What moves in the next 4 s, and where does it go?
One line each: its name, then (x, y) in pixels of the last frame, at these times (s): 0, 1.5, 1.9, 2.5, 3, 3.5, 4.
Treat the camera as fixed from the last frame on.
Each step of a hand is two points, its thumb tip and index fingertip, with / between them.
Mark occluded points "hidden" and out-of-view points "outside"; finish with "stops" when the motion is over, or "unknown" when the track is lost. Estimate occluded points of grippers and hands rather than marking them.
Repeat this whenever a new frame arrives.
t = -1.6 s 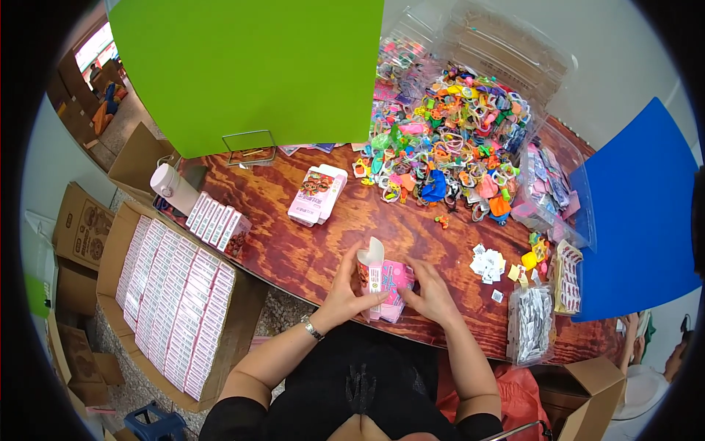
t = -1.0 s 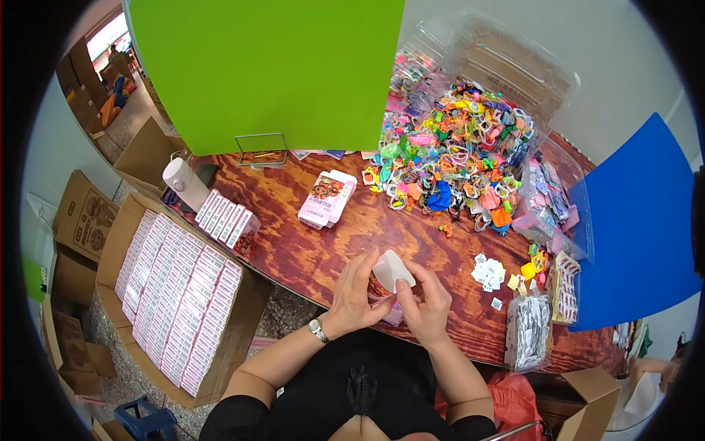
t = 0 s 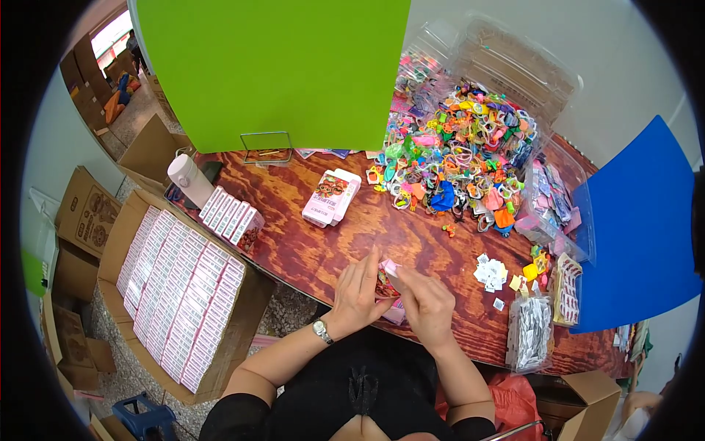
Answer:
pink printed carton: (387, 280) (382, 279) (369, 269) (371, 273) (371, 267) (375, 264) (376, 263)
pink card packet with blue lettering: hidden hidden (395, 287) (393, 264) (374, 264) (377, 260) hidden
left hand: (391, 294)/(376, 246) (397, 297)/(378, 237) (384, 291)/(364, 245) (382, 291)/(366, 258) (375, 285)/(361, 249) (380, 284)/(363, 245) (382, 283)/(364, 246)
right hand: (405, 283)/(402, 268) (406, 271)/(401, 253) (403, 281)/(409, 263) (418, 263)/(416, 256) (455, 269)/(456, 258) (446, 232)/(454, 219) (438, 212)/(447, 207)

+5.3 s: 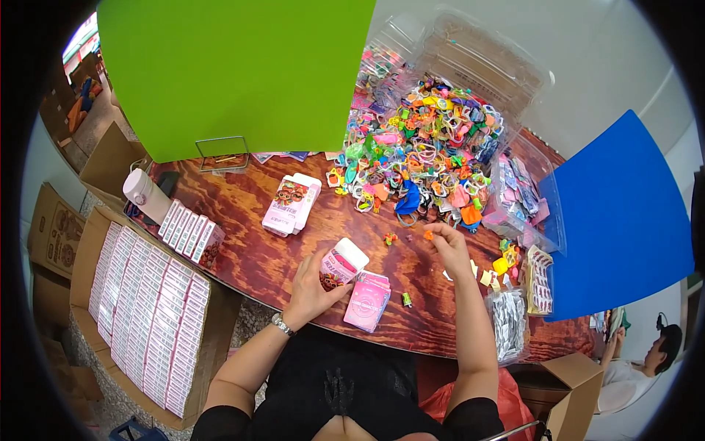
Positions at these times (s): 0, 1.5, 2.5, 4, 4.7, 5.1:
pink printed carton: (342, 266) (344, 271) (353, 269) (354, 272) (370, 272) (366, 274)
small orange toy: (427, 235) (412, 236) hidden hidden hidden hidden
left hand: (349, 286)/(327, 249) (349, 291)/(329, 252) (360, 288)/(342, 247) (360, 293)/(343, 251) (372, 293)/(356, 250) (369, 294)/(353, 252)
right hand: (432, 235)/(423, 228) (419, 238)/(418, 228) (366, 261)/(363, 253) (453, 280)/(457, 269) (453, 270)/(458, 265) (442, 275)/(447, 267)

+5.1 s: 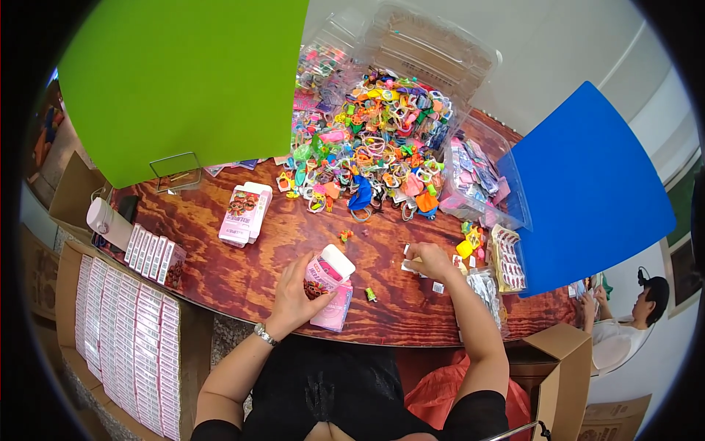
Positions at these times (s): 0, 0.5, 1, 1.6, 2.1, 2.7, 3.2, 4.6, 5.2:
pink printed carton: (326, 273) (336, 270) (321, 279) (309, 274) (312, 277) (311, 280) (306, 281) (221, 261) (179, 251)
small white paper tag: (408, 265) (354, 261) (326, 260) (312, 260) hidden hidden hidden hidden hidden
left hand: (332, 294)/(309, 253) (339, 290)/(320, 249) (339, 292)/(316, 250) (329, 290)/(300, 247) (328, 293)/(305, 257) (327, 296)/(301, 263) (325, 296)/(293, 250) (228, 274)/(209, 243) (194, 252)/(172, 233)
right hand: (406, 265)/(410, 256) (359, 262)/(359, 256) (328, 267)/(322, 250) (329, 273)/(323, 264) (322, 288)/(318, 273) (331, 277)/(333, 261) (323, 279)/(319, 268) (260, 255)/(252, 225) (258, 254)/(253, 238)

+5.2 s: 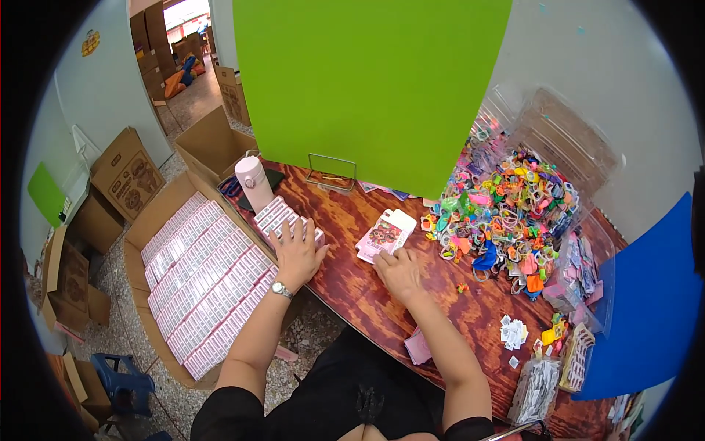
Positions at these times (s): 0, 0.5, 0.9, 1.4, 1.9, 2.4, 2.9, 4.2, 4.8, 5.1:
pink printed carton: (382, 237) (387, 267) (400, 278) (413, 297) (410, 301) (410, 297) (422, 306) (410, 301) (415, 309) (412, 310)
pink card packet: (418, 347) (418, 347) (418, 347) (418, 347) (418, 347) (418, 347) (418, 347) (461, 309) (443, 302) (428, 305)
left hand: (324, 246)/(310, 221) (396, 277)/(387, 260) (409, 300)/(387, 264) (410, 313)/(404, 277) (412, 319)/(409, 278) (403, 317)/(400, 267) (414, 323)/(409, 274) (413, 322)/(403, 285) (416, 328)/(411, 294) (415, 328)/(408, 292)
right hand: (377, 273)/(380, 258) (391, 319)/(385, 308) (395, 335)/(388, 325) (416, 308)/(422, 297) (422, 302)/(421, 296) (419, 306)/(419, 293) (422, 309)/(429, 292) (476, 314)/(474, 314) (436, 320)/(435, 304) (430, 323)/(431, 306)

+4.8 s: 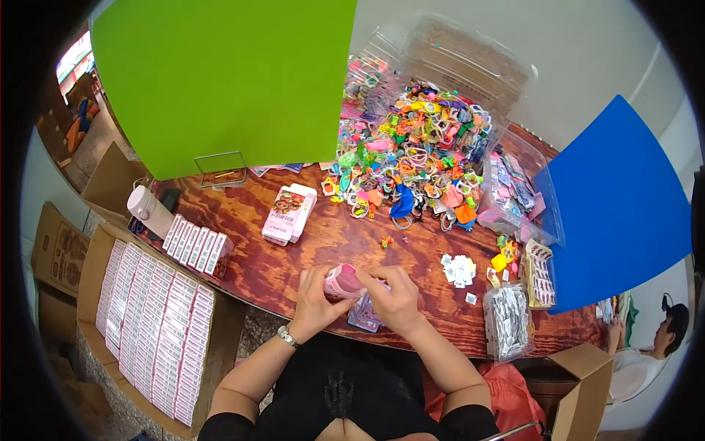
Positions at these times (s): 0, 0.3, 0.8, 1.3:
right hand: (369, 286)/(360, 271) (364, 291)/(357, 274) (391, 240)/(393, 230) (397, 231)/(399, 227)

